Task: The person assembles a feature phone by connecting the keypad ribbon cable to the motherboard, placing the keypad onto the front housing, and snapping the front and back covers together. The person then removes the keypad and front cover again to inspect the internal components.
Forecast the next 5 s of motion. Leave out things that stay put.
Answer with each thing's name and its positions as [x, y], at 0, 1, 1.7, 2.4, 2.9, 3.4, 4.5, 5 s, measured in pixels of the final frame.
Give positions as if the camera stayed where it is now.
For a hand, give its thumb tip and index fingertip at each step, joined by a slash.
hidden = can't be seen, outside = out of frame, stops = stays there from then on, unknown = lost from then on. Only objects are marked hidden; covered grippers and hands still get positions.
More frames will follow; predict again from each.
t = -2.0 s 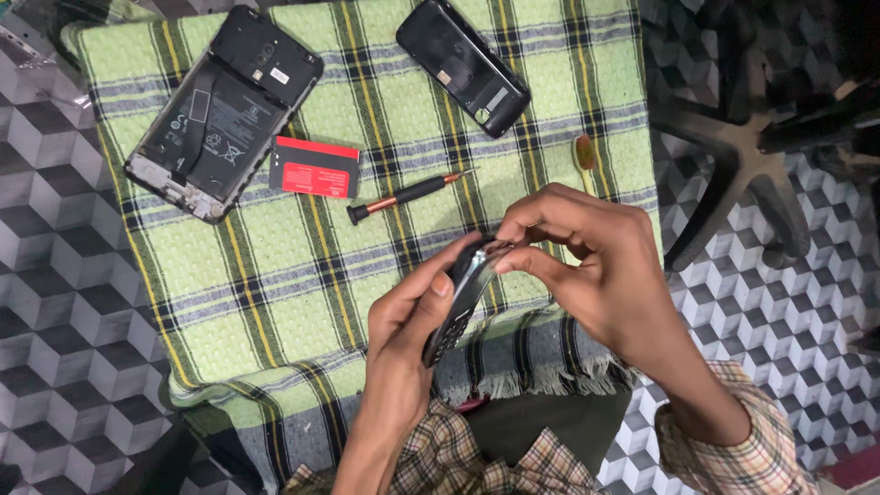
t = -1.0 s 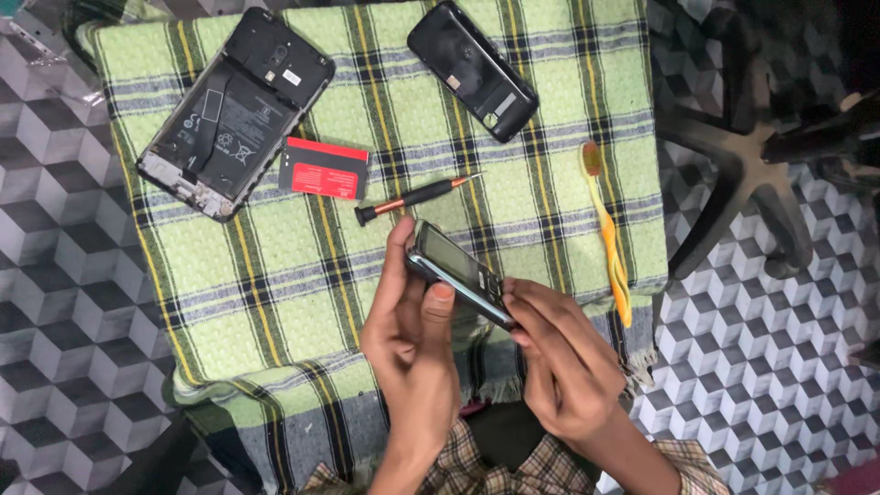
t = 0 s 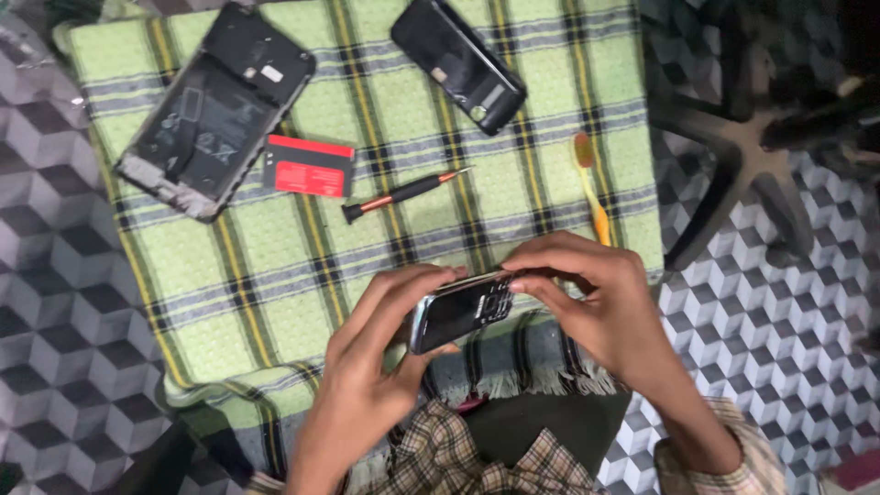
feature phone body with screen and white key contact board: [461, 311] [462, 333] [365, 287] [363, 288] [369, 287] [375, 287] [398, 275] [390, 295]
silver-edged phone front cover with screen window: [465, 311] [546, 223] [510, 167] stops
black phone keypad: [494, 301] [450, 267] [450, 267] [454, 270] hidden hidden hidden hidden
left hand: [423, 352]/[448, 273] [452, 390]/[452, 365] [358, 357]/[356, 311] [338, 342]/[325, 284] [349, 342]/[336, 288] [354, 345]/[342, 293] [393, 297]/[379, 238] [395, 322]/[378, 260]
right hand: [512, 289]/[509, 261] [546, 210]/[549, 192] [480, 268]/[493, 226] [444, 301]/[450, 233] [439, 291]/[440, 256] [442, 288]/[442, 244] [458, 273]/[447, 250] [460, 296]/[446, 254]

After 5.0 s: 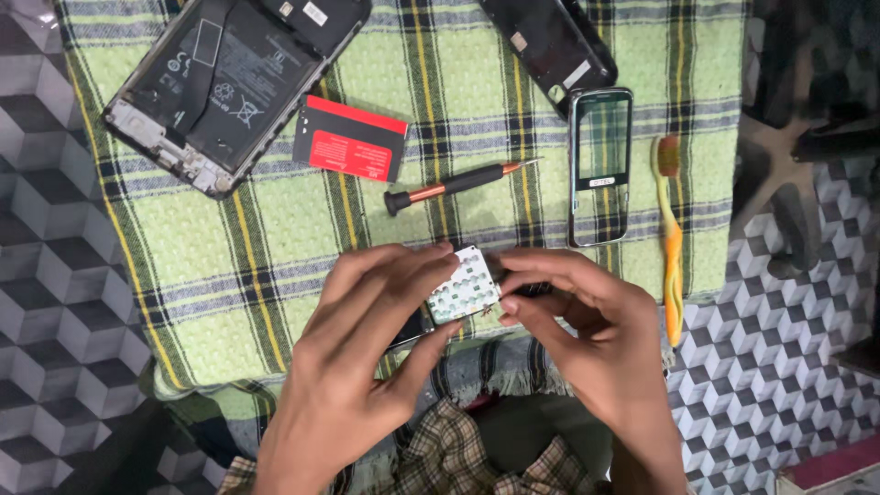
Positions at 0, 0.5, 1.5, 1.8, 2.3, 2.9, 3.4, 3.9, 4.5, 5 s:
feature phone body with screen and white key contact board: [443, 298] [444, 296] [445, 297] [450, 294] [446, 279] [445, 275] [458, 274] [458, 273] [463, 275] [420, 292]
black phone keypad: hidden [524, 267] [524, 267] [524, 267] [524, 267] [524, 267] [524, 267] [524, 267] [524, 267] [492, 304]
left hand: [450, 334]/[448, 263] [446, 331]/[447, 262] [445, 322]/[446, 263] [446, 323]/[452, 266] [459, 325]/[453, 272] [458, 322]/[453, 272] [459, 312]/[451, 292] [461, 317]/[449, 289] [465, 318]/[465, 258] [413, 345]/[385, 258]
right hand: [515, 306]/[508, 257] [507, 318]/[515, 282] [491, 314]/[502, 294] [494, 314]/[504, 287] [499, 295]/[506, 276] [508, 316]/[494, 287] [503, 319]/[496, 290] [513, 308]/[510, 285] [546, 319]/[587, 270] [480, 343]/[506, 261]

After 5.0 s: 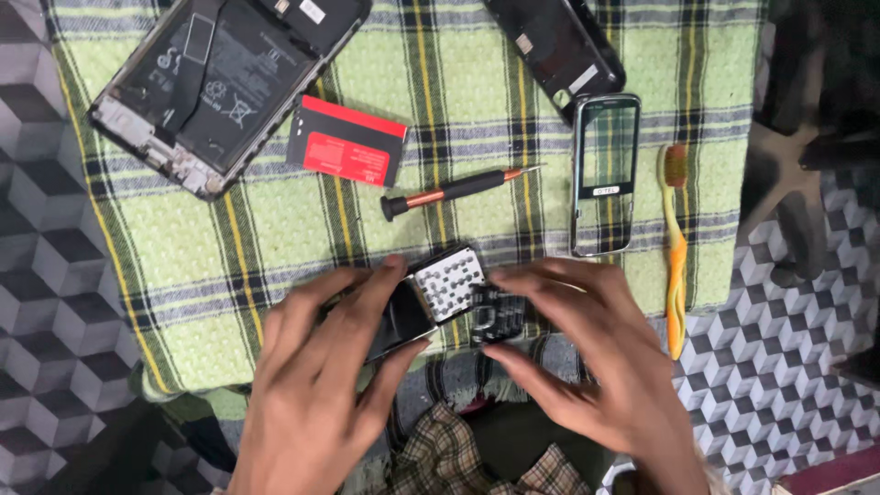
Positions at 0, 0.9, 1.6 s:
feature phone body with screen and white key contact board: [424, 298] [430, 310] [454, 301]
black phone keypad: [498, 313] [467, 297] [499, 300]
left hand: [416, 352]/[389, 264] [445, 363]/[448, 284] [447, 347]/[444, 271]
right hand: [484, 351]/[513, 269] [666, 287]/[716, 246] [542, 339]/[533, 307]

